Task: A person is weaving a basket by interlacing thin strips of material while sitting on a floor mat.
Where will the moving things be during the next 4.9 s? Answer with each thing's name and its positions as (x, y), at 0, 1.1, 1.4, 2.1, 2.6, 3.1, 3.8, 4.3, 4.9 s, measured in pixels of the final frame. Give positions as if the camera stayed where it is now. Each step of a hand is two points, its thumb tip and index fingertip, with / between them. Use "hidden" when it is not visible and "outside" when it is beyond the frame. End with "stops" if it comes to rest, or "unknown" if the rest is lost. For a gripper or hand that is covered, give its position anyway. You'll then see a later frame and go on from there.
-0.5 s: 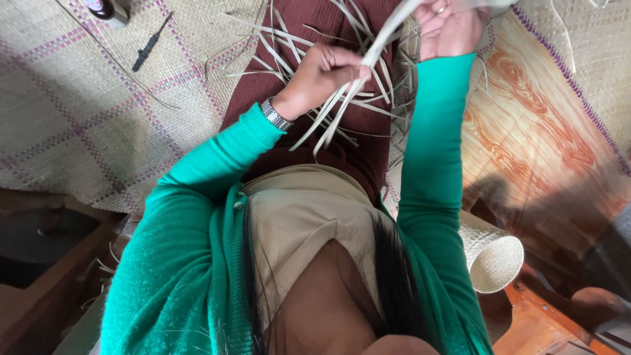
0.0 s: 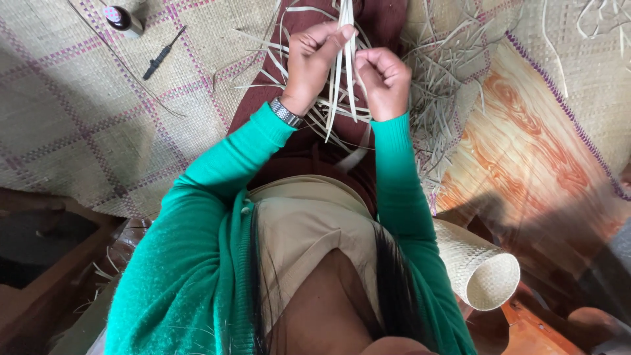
bundle of pale weaving strips: (346, 35) (248, 66) (212, 66) (290, 57) (333, 68) (323, 71) (361, 81) (368, 88) (366, 94)
single pale weaving strip: hidden hidden hidden hidden (401, 57) (402, 60) (395, 71) (402, 78) (407, 77)
left hand: (347, 33)/(354, 27) (254, 31)/(264, 29) (221, 29)/(215, 24) (290, 65)/(297, 63) (331, 77)/(337, 83) (325, 79)/(331, 82) (357, 93)/(363, 98) (366, 101)/(373, 110) (364, 103)/(371, 117)
right hand: (361, 65)/(356, 60) (415, 96)/(407, 91) (360, 105)/(357, 98) (331, 60)/(326, 59) (415, 48)/(409, 45) (401, 73)/(397, 70) (369, 71)/(373, 76) (374, 79)/(377, 84) (389, 75)/(386, 78)

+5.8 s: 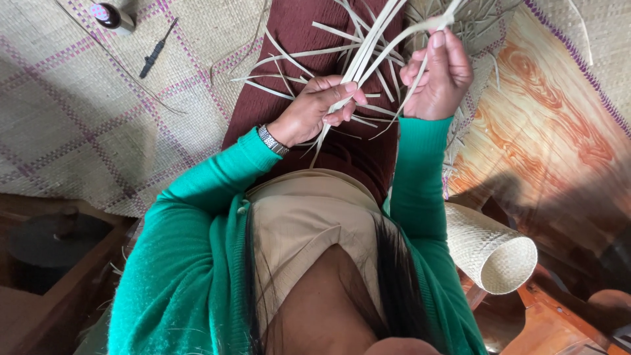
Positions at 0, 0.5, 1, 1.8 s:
bundle of pale weaving strips: (352, 80) (359, 88) (369, 84) (367, 82)
single pale weaving strip: (426, 58) (410, 66) (413, 66) (416, 75)
left hand: (352, 86)/(362, 103) (357, 95)/(365, 113) stops
right hand: (441, 43)/(440, 26) (414, 38)/(414, 28) (419, 46)/(420, 34) (425, 45)/(428, 39)

